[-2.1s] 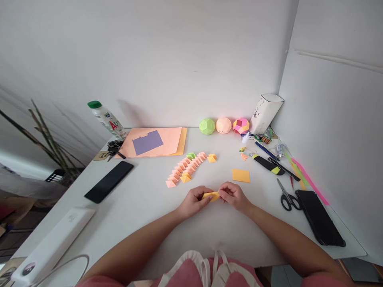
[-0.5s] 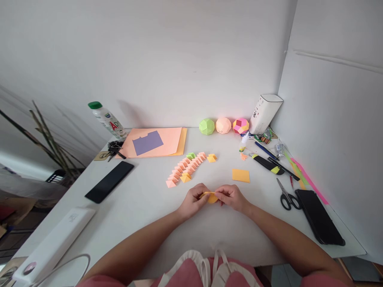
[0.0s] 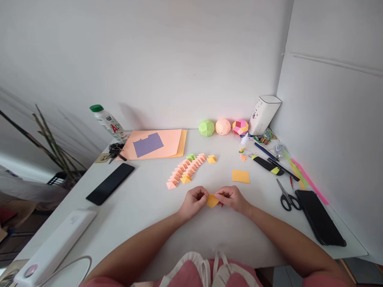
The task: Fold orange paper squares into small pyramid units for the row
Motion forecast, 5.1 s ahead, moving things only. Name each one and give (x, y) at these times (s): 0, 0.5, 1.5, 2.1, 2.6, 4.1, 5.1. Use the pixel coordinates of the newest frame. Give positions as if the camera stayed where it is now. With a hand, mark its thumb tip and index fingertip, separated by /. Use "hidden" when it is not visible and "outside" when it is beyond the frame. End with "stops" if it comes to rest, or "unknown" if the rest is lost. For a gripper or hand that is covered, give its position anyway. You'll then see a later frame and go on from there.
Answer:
left hand: (209, 195)/(206, 198) (214, 197)/(212, 201) (209, 193)/(207, 197) (211, 195)/(212, 198) (213, 202)/(209, 199) (211, 199)/(215, 191) (212, 197)/(215, 196)

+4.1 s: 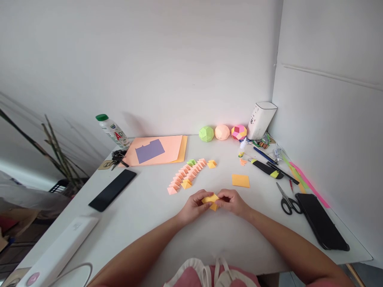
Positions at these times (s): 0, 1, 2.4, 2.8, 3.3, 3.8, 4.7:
left hand: (211, 203)/(215, 196) (212, 201)/(215, 201) (212, 201)/(215, 202) (212, 200)/(215, 203) (212, 201)/(214, 204) (213, 201)/(214, 199) (212, 198)/(210, 200)
right hand: (216, 202)/(220, 204) (216, 198)/(216, 198) (216, 197)/(216, 199) (217, 197)/(216, 200) (220, 193)/(219, 201) (218, 195)/(218, 200) (216, 200)/(212, 202)

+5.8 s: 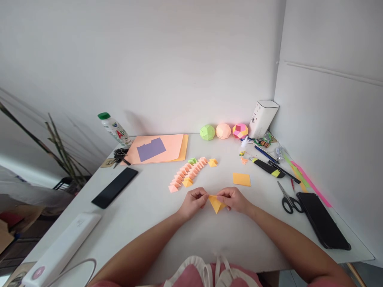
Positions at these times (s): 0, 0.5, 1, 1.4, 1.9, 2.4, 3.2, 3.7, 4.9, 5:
left hand: (209, 194)/(205, 201) (213, 199)/(211, 200) (211, 197)/(208, 199) (213, 200)/(208, 202) (210, 194)/(206, 198) (210, 191)/(209, 190) (211, 195)/(208, 193) (213, 199)/(213, 193) stops

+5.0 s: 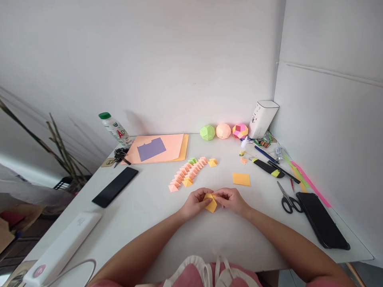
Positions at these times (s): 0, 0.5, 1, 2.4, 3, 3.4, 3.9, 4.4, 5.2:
folded orange paper square: (211, 203) (211, 202) (211, 203) (212, 204) (212, 204) (212, 206) (214, 208) (214, 206) (213, 191)
left hand: (212, 199)/(212, 194) (212, 198)/(212, 193) (213, 197)/(212, 196) (213, 196)/(212, 200) (213, 197)/(212, 201) (214, 198)/(213, 202) (213, 199)/(203, 205) (215, 198)/(207, 204) (209, 189)/(207, 195)
right hand: (216, 198)/(213, 197) (216, 199)/(212, 198) (216, 200)/(212, 201) (216, 199)/(212, 200) (216, 199)/(214, 202) (215, 201)/(217, 205) (218, 202)/(223, 205) (218, 202)/(223, 203) (216, 200)/(220, 201)

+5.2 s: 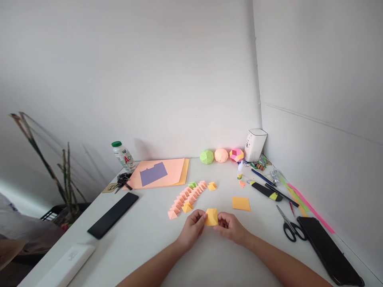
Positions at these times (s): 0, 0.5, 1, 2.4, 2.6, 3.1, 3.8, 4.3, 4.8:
folded orange paper square: (212, 217) (212, 219) (212, 221) (212, 225) (212, 225) (212, 226) (213, 228) (213, 226) (214, 224)
left hand: (207, 213)/(206, 221) (210, 217)/(208, 226) (212, 222)/(209, 208) (213, 225)/(214, 220) (213, 225)/(214, 221) (213, 225)/(214, 221) (213, 225)/(212, 225) (212, 223)/(210, 228) (211, 223)/(214, 229)
right hand: (215, 227)/(219, 227) (216, 223)/(217, 227) (216, 222)/(214, 219) (216, 223)/(216, 221) (216, 223)/(215, 222) (215, 224)/(215, 223) (216, 227)/(215, 227) stops

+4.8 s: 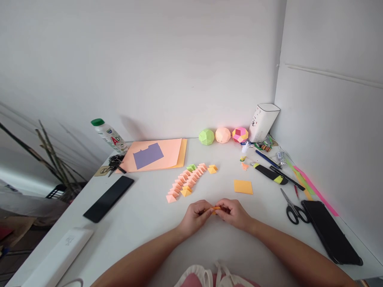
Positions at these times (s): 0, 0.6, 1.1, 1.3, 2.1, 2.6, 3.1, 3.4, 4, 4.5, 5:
left hand: (213, 209)/(216, 213) (213, 209)/(217, 210) (213, 209)/(216, 212) (214, 209)/(215, 213) (215, 208)/(210, 215) (214, 208)/(204, 220) (216, 211)/(216, 215) (212, 205)/(205, 213) (210, 202)/(208, 213) (210, 203)/(207, 213) (212, 207)/(212, 215)

